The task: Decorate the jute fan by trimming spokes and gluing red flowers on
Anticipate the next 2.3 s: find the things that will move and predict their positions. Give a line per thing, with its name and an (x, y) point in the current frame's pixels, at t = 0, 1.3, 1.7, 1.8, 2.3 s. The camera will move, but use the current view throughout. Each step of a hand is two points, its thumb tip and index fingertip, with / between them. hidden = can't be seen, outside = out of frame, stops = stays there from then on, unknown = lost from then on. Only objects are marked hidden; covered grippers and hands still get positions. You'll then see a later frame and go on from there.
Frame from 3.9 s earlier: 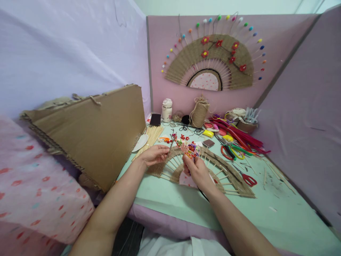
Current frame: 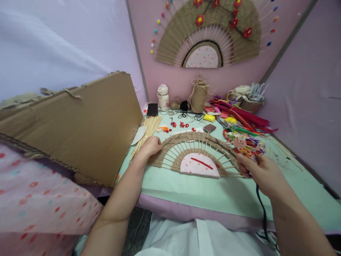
left hand: (161, 147)/(161, 148) (165, 143)/(167, 144) stops

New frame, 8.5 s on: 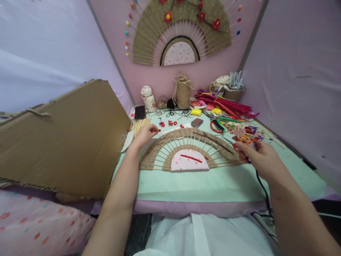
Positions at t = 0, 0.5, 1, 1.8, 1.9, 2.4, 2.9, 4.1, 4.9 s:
floral patterned hot glue gun: (248, 134) (247, 135) (227, 133) (195, 131) (192, 128) (191, 126) (192, 126) (188, 128) (182, 135)
thin brown twig: (163, 137) (168, 135) (169, 134) (171, 126) (172, 126) (174, 124) hidden (172, 123) (164, 121)
left hand: (157, 132)/(158, 132) (164, 137)/(166, 135) (164, 137)/(166, 135) (166, 127)/(164, 124) (167, 128)/(166, 125) (170, 130)/(170, 127) unknown

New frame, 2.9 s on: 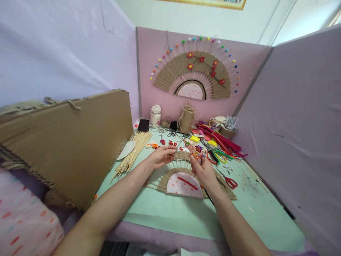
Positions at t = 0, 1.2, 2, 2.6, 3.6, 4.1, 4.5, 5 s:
floral patterned hot glue gun: (197, 151) (193, 152) (187, 157) (187, 158) (200, 166) (224, 165) (226, 164) (230, 166)
thin brown twig: hidden (178, 144) (173, 141) (173, 141) (167, 148) (168, 152) stops
right hand: (190, 155)/(194, 167) (188, 157)/(192, 170) (181, 163)/(186, 176) (181, 163)/(186, 177) (193, 173)/(193, 176) (215, 171)/(222, 185) (217, 171)/(223, 186) (220, 171)/(225, 184)

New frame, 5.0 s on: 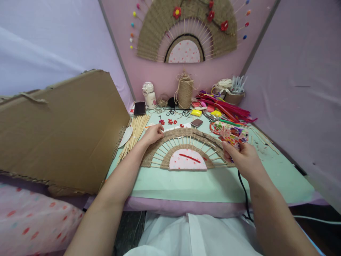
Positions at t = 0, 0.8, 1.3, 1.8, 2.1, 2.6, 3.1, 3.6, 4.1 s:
floral patterned hot glue gun: (233, 134) (240, 133) (252, 134) (246, 134) (243, 136) (242, 137) (260, 133) (276, 133) (278, 133)
thin brown twig: (166, 132) (160, 136) (160, 137) (160, 137) (160, 137) (160, 137) (157, 140) stops
left hand: (162, 136)/(164, 132) (156, 132)/(159, 131) (155, 139)/(157, 138) (155, 141)/(158, 139) (155, 141)/(158, 138) (154, 140)/(158, 137) (146, 141)/(151, 139) (149, 144)/(153, 141) (152, 140)/(154, 138)
right hand: (221, 142)/(228, 154) (227, 142)/(234, 155) (237, 141)/(243, 151) (232, 143)/(238, 153) (231, 144)/(236, 156) (230, 145)/(236, 157) (240, 141)/(247, 146) (256, 142)/(262, 142) (259, 140)/(264, 144)

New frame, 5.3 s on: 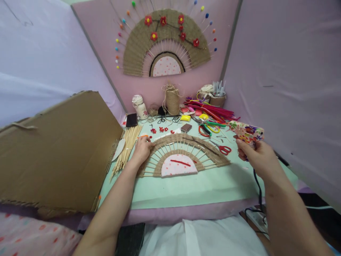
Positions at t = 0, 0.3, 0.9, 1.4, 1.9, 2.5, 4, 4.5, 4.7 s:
floral patterned hot glue gun: (247, 133) (246, 134) (243, 136) (239, 141) stops
thin brown twig: (156, 144) (155, 144) (152, 145) (152, 145) (152, 145) (152, 145) (152, 145) (144, 116) (142, 114)
woven jute fan with bare spoke tips: (178, 153) (178, 153) (178, 153) (178, 153) (178, 153) (178, 153) (176, 156) (177, 128) (176, 128)
short red pipe cleaner piece: (181, 163) (181, 163) (181, 163) (181, 163) (181, 163) (181, 163) (181, 163) (184, 146) (181, 152)
left hand: (150, 145)/(155, 146) (149, 144)/(155, 145) (133, 138)/(133, 135) (182, 137)/(179, 138) (171, 126)/(171, 129) (212, 183)/(219, 180) (124, 174)/(119, 170) (160, 161)/(159, 153) (164, 150)/(162, 149)

